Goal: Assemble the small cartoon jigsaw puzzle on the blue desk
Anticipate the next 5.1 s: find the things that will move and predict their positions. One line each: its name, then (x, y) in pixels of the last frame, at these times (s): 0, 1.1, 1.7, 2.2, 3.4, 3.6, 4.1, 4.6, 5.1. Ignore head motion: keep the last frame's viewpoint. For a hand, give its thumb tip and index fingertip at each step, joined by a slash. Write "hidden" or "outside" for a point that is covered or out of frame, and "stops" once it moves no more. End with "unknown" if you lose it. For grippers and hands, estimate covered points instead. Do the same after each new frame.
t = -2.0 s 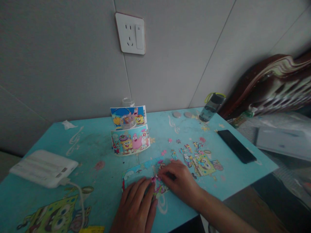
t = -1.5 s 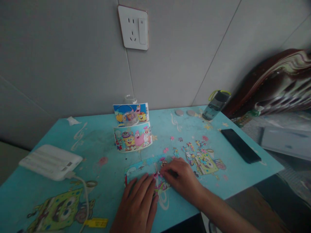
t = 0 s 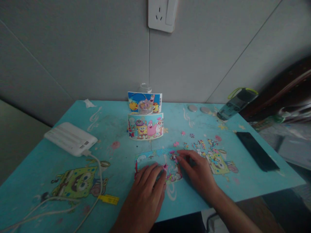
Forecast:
pink and white puzzle piece: (176, 157) (185, 168) (186, 168) (185, 167) (185, 167) (186, 164) (189, 163) (183, 165) (186, 162)
left hand: (162, 184)/(168, 172) (162, 183)/(169, 170) (161, 185)/(168, 173) (163, 188)/(169, 179) (127, 180)/(138, 164) (130, 179)/(139, 165) (134, 179)/(139, 167) (143, 187)/(142, 166) (142, 185)/(141, 165)
right hand: (181, 157)/(178, 153) (190, 170)/(186, 168) (193, 169)/(188, 167) (190, 171)/(186, 168) (189, 171)/(184, 167) (190, 171)/(185, 166) (194, 165)/(189, 160) (185, 168)/(183, 163) (188, 168)/(186, 164)

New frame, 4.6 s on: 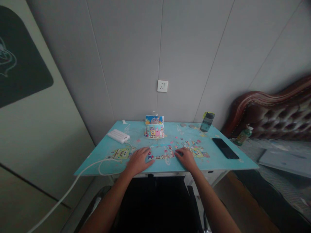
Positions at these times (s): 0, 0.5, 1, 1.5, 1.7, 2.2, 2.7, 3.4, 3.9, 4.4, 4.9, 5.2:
pink and white puzzle piece: (175, 151) (177, 150) (176, 148) (176, 149) (176, 148) (174, 142) (173, 138) (170, 147) (169, 147) (167, 152) (164, 149) (164, 149)
left hand: (153, 160)/(152, 150) (152, 159)/(152, 149) (152, 159)/(151, 148) (153, 158)/(152, 149) (153, 158)/(152, 149) (153, 159)/(151, 149) (151, 156)/(151, 150) (165, 155)/(167, 148) (165, 155)/(167, 150) stops
right hand: (176, 152)/(175, 151) (178, 153)/(177, 152) (179, 152)/(177, 149) (176, 150)/(177, 149) (176, 150)/(177, 149) (174, 144)/(175, 142) (173, 138)/(172, 140) (171, 148)/(170, 148) (172, 148)/(170, 146) (170, 153)/(168, 152) (166, 148)/(165, 148) (166, 149)/(165, 148)

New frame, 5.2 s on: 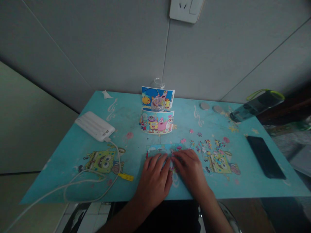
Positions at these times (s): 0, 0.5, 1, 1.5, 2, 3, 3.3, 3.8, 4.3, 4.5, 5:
pink and white puzzle piece: (171, 157) (184, 154) (190, 151) (184, 156) hidden hidden (189, 157) (200, 159) stops
light pink puzzle piece: hidden hidden hidden hidden hidden hidden hidden hidden (218, 150) (217, 151) (193, 155)
left hand: (170, 171)/(173, 161) (173, 174)/(176, 162) stops
right hand: (174, 158)/(172, 155) (188, 159)/(184, 154) (191, 159)/(188, 155) (188, 161)/(184, 156) (178, 159)/(175, 156) (174, 159)/(171, 159) (190, 161)/(188, 160) (204, 164)/(201, 162) (223, 153)/(222, 152) (221, 152)/(220, 153) (196, 160)/(193, 154)

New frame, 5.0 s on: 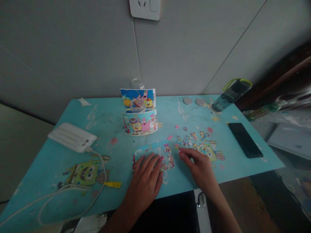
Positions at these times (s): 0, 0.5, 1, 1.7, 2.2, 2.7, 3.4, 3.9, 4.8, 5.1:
light pink puzzle piece: (178, 150) (160, 161) (161, 166) (162, 168) (159, 166) (159, 166) (159, 166) (159, 166) (161, 167) (162, 168)
multicolored puzzle piece: hidden hidden hidden hidden hidden hidden (185, 153) (184, 152) (178, 150) (179, 151)
left hand: (161, 172)/(165, 161) (158, 171)/(159, 160) (160, 172)/(161, 162) (158, 172)/(163, 163) (155, 171)/(158, 164) (154, 170)/(158, 164) (156, 170)/(158, 163) (157, 171)/(159, 164) (159, 172)/(162, 165) (159, 172)/(162, 165)
right hand: (182, 154)/(179, 149) (161, 167)/(158, 158) (164, 171)/(160, 163) (167, 172)/(161, 162) (167, 162)/(163, 158) (183, 156)/(180, 153) (189, 157)/(189, 157) (188, 156)/(189, 157) (182, 155)/(179, 151) (183, 155)/(179, 151)

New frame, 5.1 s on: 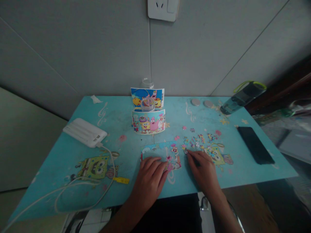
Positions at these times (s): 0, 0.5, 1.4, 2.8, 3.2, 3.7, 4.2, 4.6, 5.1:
magenta puzzle piece: (168, 159) (169, 158) (170, 158) (170, 160) (154, 157) (134, 153) (134, 149) stops
turquoise puzzle piece: hidden hidden hidden hidden hidden hidden hidden (185, 139) (173, 148)
left hand: (167, 171)/(170, 165) (167, 171)/(170, 165) (168, 172)/(172, 168) (167, 160)/(169, 159) (167, 161)/(168, 160) (133, 158)/(132, 152) (133, 152)/(133, 148) (132, 155)/(133, 148) (131, 159)/(136, 150)
right hand: (190, 156)/(186, 152) (190, 155)/(187, 149) (175, 171)/(172, 168) (214, 146)/(210, 140) (221, 151)/(215, 144) (224, 149)/(218, 145) (215, 150)/(209, 146) (187, 144)/(186, 140) (179, 151)/(173, 146)

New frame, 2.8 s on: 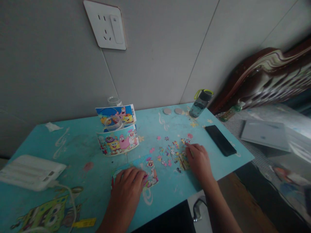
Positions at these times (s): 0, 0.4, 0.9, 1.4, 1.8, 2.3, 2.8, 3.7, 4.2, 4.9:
magenta puzzle piece: (146, 177) (128, 179) (102, 182) (104, 176) (104, 176) (105, 176) (102, 176) stops
turquoise puzzle piece: hidden hidden hidden hidden (161, 149) (146, 163) (135, 168) (131, 173) (124, 173) (121, 194)
left hand: (144, 178)/(145, 176) (141, 180)/(144, 178) (100, 188)/(101, 181) (102, 181)/(103, 175) (101, 184)/(103, 175) (100, 190)/(106, 176) (107, 191)/(116, 180) (113, 192)/(119, 183) (107, 192)/(110, 186) (121, 197)/(122, 189)
right hand: (187, 150)/(183, 145) (194, 153)/(189, 147) (196, 151)/(191, 148) (187, 154)/(183, 151) (163, 154)/(162, 151) (152, 165)/(146, 161) (137, 170)/(134, 165) (136, 174)/(132, 172) (129, 173)/(126, 173) (126, 190)/(122, 191)

